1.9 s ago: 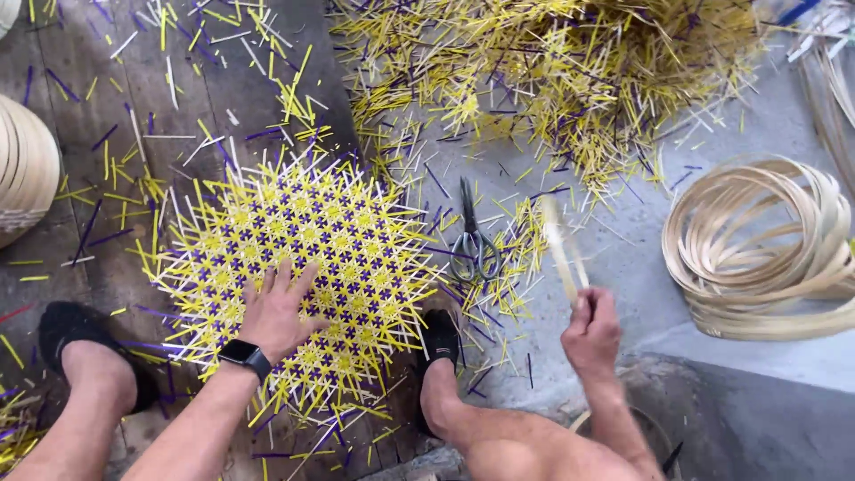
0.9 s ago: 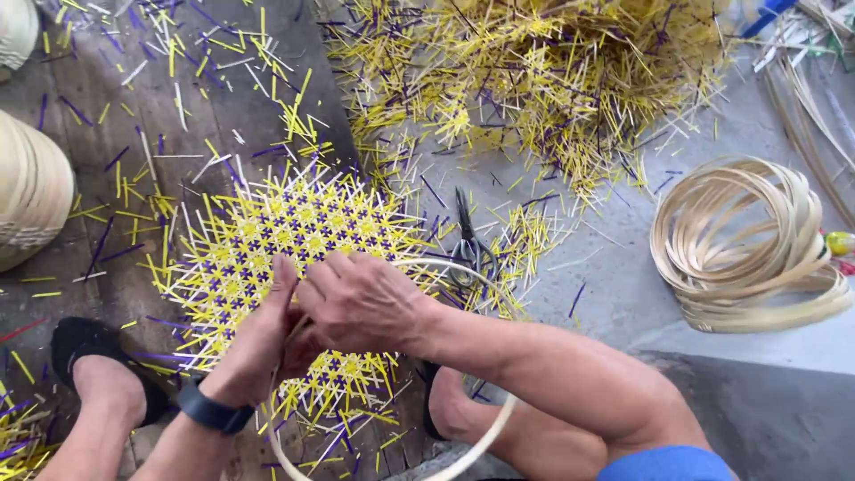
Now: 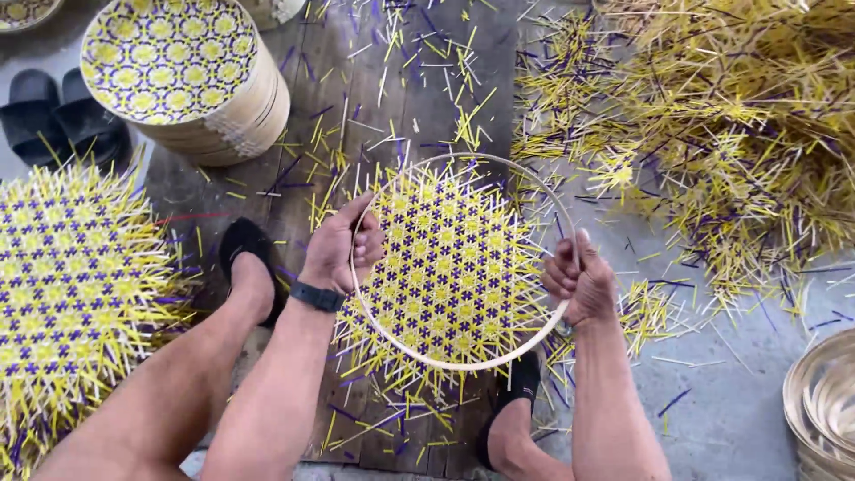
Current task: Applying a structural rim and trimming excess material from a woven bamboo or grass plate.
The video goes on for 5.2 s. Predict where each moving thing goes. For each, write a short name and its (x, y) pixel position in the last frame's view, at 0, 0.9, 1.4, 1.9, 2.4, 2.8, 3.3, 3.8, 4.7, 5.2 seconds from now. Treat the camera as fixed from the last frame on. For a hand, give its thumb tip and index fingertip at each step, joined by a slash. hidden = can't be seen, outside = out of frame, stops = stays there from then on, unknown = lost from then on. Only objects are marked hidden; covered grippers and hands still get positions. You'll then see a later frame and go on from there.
yellow and purple woven mat: (444, 274) (444, 274) (444, 274) (444, 274) (444, 274) (444, 274) (444, 274) (426, 255) stops
bamboo rim hoop: (464, 261) (430, 247) (429, 249) (428, 256) (431, 270) (428, 279) (432, 269) (424, 273) (430, 263) (427, 266)
left hand: (361, 195)/(364, 222) (332, 210)/(347, 221) (356, 248)/(354, 234) (359, 249)/(352, 236) (364, 256)/(357, 246) (361, 260)/(354, 253) (422, 208)/(419, 190) (422, 197)/(421, 196) (435, 196)/(438, 195) (442, 187)/(430, 201)
right hand: (588, 232)/(567, 251) (516, 247)/(520, 236) (501, 251)/(509, 238) (501, 258)/(507, 255) (504, 266)/(509, 264) (503, 274)/(507, 273) (392, 347)/(400, 283) (388, 345)/(391, 290) (453, 221)/(452, 206) (455, 195)/(455, 197)

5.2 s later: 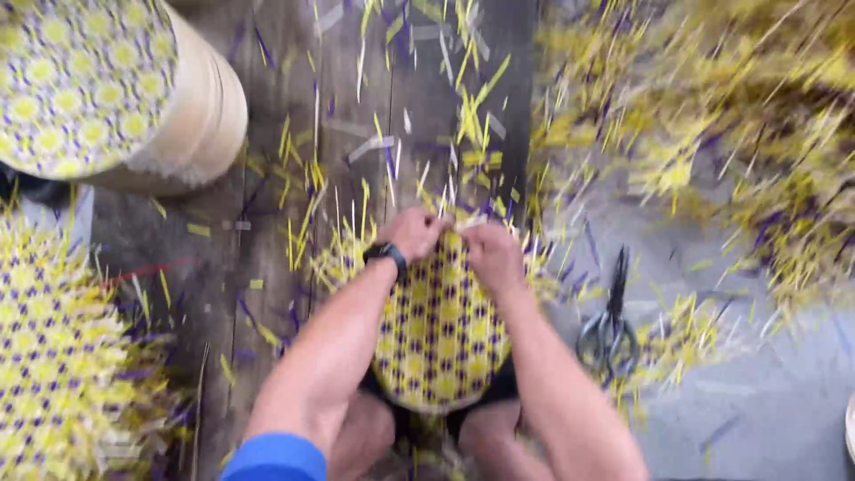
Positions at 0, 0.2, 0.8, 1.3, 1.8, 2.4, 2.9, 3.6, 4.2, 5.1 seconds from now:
yellow and purple woven mat: (438, 318) (436, 319) (439, 323) (444, 325) (436, 320) (402, 318) (440, 332) (454, 343) (451, 364) (451, 350)
bamboo rim hoop: (438, 318) (437, 318) (439, 323) (451, 324) (445, 319) (402, 310) (435, 322) hidden hidden hidden
large metal scissors: (613, 318) (613, 318) (613, 318) (613, 318) (613, 318) (613, 318) (613, 318) (613, 318) (607, 334) (551, 343)
left hand: (450, 217)/(436, 228) (451, 220)/(438, 238) (453, 225)/(437, 234) (402, 233)/(394, 220) (373, 240)/(375, 265) (359, 294)/(326, 274) (359, 285)/(367, 295) (344, 314)/(367, 314) (440, 399)/(485, 319) (492, 369)/(439, 311)
right hand: (467, 236)/(467, 236) (501, 264)/(517, 269) (476, 231)/(481, 242) (407, 225)/(407, 212) (376, 239)/(399, 243) (613, 394)/(631, 390) (504, 337)/(516, 334) (565, 334)/(536, 329) (594, 363)/(616, 346) (559, 355)/(572, 350)

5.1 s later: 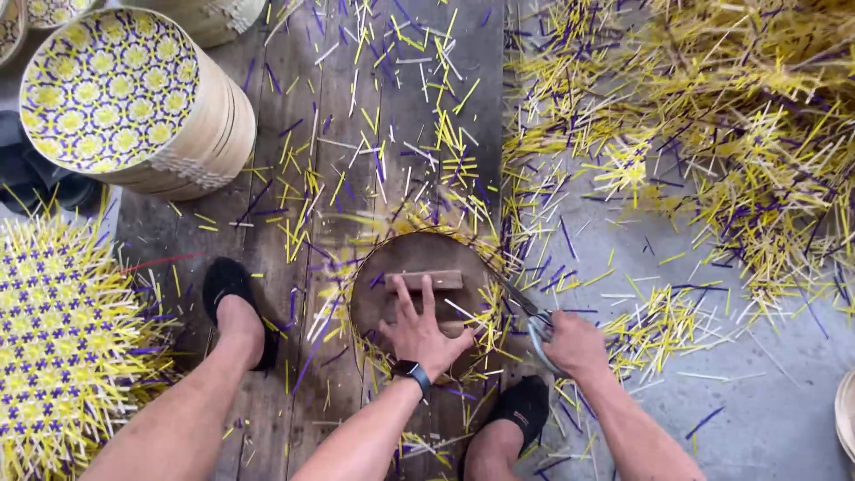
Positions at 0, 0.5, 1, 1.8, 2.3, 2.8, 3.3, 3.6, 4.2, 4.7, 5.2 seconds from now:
yellow and purple woven mat: (425, 305) (428, 312) (430, 310) (423, 317) (422, 320) (422, 320) (420, 326) (419, 332) (413, 330) (411, 327) (413, 321)
round wooden mold with two blocks: (425, 305) (428, 312) (430, 307) (423, 317) (422, 320) (422, 320) (420, 326) (419, 332) (413, 330) (411, 327) (413, 321)
large metal scissors: (530, 314) (539, 314) (530, 299) (520, 307) (526, 313) (518, 301) (517, 305) (499, 293) (503, 292) (502, 304) (496, 310)
left hand: (469, 333)/(419, 275) (456, 363)/(439, 286) (439, 375)/(451, 297) (459, 328)/(417, 270) (450, 358)/(440, 281) (440, 365)/(449, 291) (425, 370)/(452, 304) (431, 366)/(449, 304) (413, 370)/(445, 322) (404, 378)/(445, 343) (451, 309)/(387, 301)
right hand: (544, 333)/(558, 329) (551, 323)/(558, 314) (543, 324)/(553, 309) (535, 314)/(549, 304) (533, 320)/(534, 299) (538, 323)/(543, 309) (538, 315)/(542, 302) (511, 303)/(520, 284) (520, 301)/(524, 292) (525, 300)/(524, 290) (501, 299)/(499, 297)

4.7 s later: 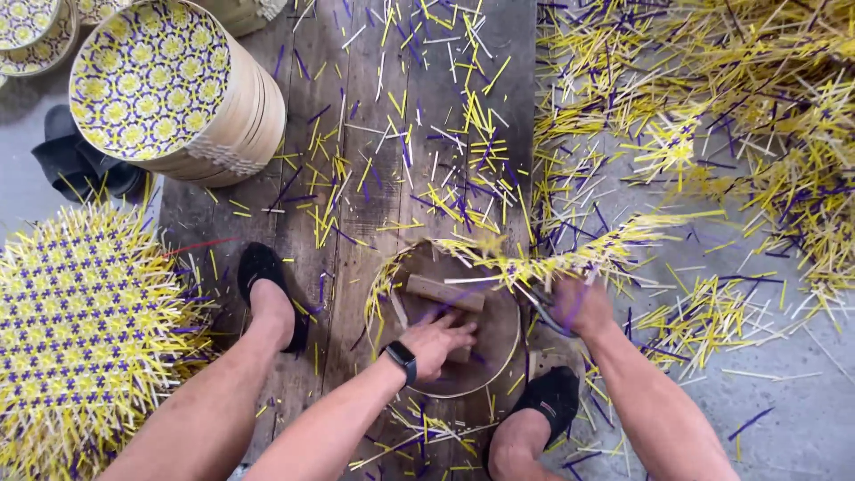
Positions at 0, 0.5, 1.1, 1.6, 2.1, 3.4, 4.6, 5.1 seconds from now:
bamboo rim hoop: (444, 318) (446, 312) (446, 327) (444, 324) (442, 323) (444, 326) (441, 337) (440, 326)
large metal scissors: (537, 298) (531, 303) (534, 292) (533, 288) (529, 285) (605, 363) (637, 315) (637, 315)
left hand: (437, 369)/(478, 335) (485, 301)/(421, 292) (490, 331)/(432, 288) (479, 349)/(441, 289) (470, 362)/(449, 292) (439, 373)/(474, 326) (490, 276)/(482, 267) (428, 247)/(426, 240)
right hand: (562, 295)/(561, 285) (536, 294)/(534, 291) (550, 305)/(558, 281) (556, 304)/(559, 292) (548, 296)/(553, 284) (589, 373)/(608, 400) (509, 336)/(516, 335) (513, 339)/(529, 346)

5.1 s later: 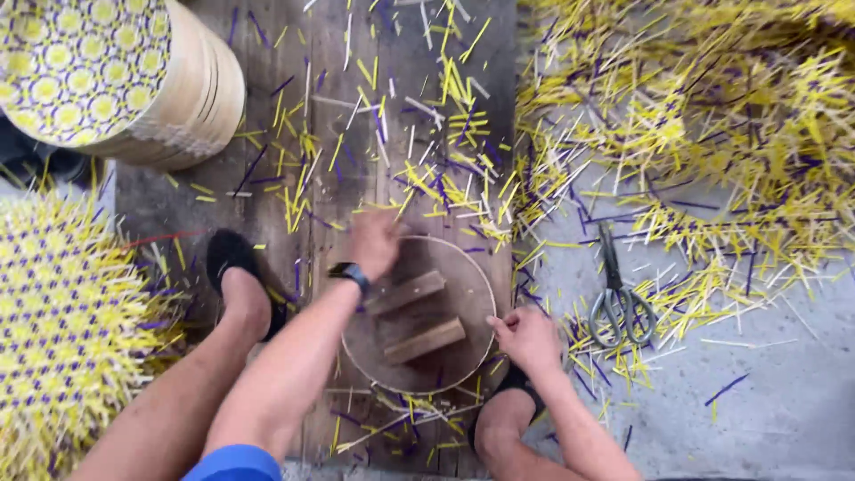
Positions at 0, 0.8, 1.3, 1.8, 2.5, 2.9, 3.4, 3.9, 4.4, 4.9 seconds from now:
yellow and purple woven mat: hidden hidden hidden hidden hidden (404, 250) (430, 279) (420, 268) (420, 271) (418, 286)
bamboo rim hoop: (418, 314) (420, 314) (418, 300) (410, 284) (385, 269) (412, 253) (433, 276) (420, 268) (420, 271) (418, 286)
round wooden mold with two blocks: (418, 314) (418, 314) (420, 298) (414, 283) (404, 262) (439, 258) (464, 230) hidden hidden hidden
left hand: (404, 233)/(401, 226) (357, 273)/(346, 274) (374, 340)/(388, 342) (409, 348)/(413, 345) (371, 318)/(362, 315) (443, 310)/(409, 239) (438, 251)/(413, 213) (417, 243)/(403, 184) (419, 242)/(402, 193) (354, 246)/(359, 268)
right hand: (492, 324)/(509, 330) (486, 335)/(504, 346) (488, 324)/(490, 326) (480, 316)/(482, 318) (415, 313)/(428, 271) (472, 290)/(479, 264) (494, 272)/(509, 257) (436, 255)/(458, 198) (434, 254)/(462, 209) (480, 271)/(484, 257)

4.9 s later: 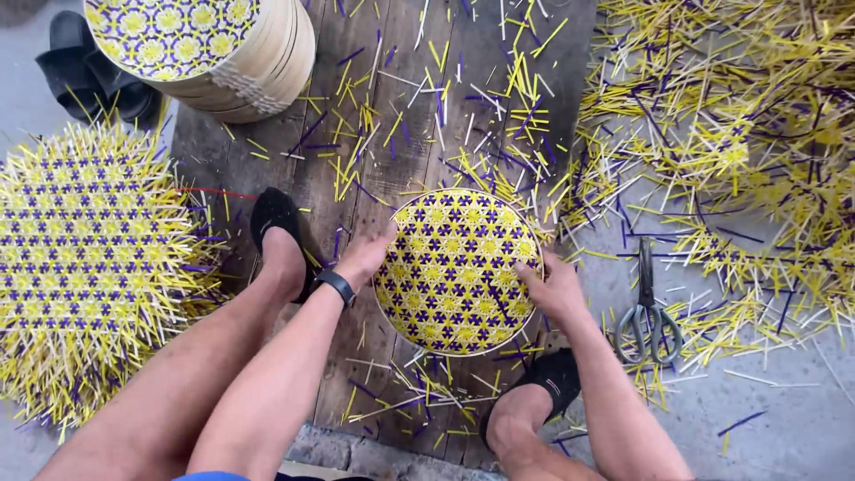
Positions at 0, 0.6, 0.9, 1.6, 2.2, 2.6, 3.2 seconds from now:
yellow and purple woven mat: (457, 273) (471, 221) (456, 256) (428, 184) outside outside outside
bamboo rim hoop: (457, 273) (471, 221) (456, 256) (428, 184) outside outside outside
round wooden mold with two blocks: hidden (457, 288) (457, 288) (457, 288) (457, 288) (462, 278) (469, 250)
left hand: (393, 224)/(392, 247) (375, 224)/(383, 203) (385, 275)/(386, 264) (373, 239)/(378, 242) (412, 70)/(410, 69) (273, 194)/(273, 179) (75, 275)/(89, 262)
right hand: (518, 268)/(522, 255) (563, 268)/(594, 228) (534, 294)/(543, 266) (539, 306)/(534, 303) (537, 371)/(538, 376) (516, 327)/(509, 338) (518, 323)/(528, 308)

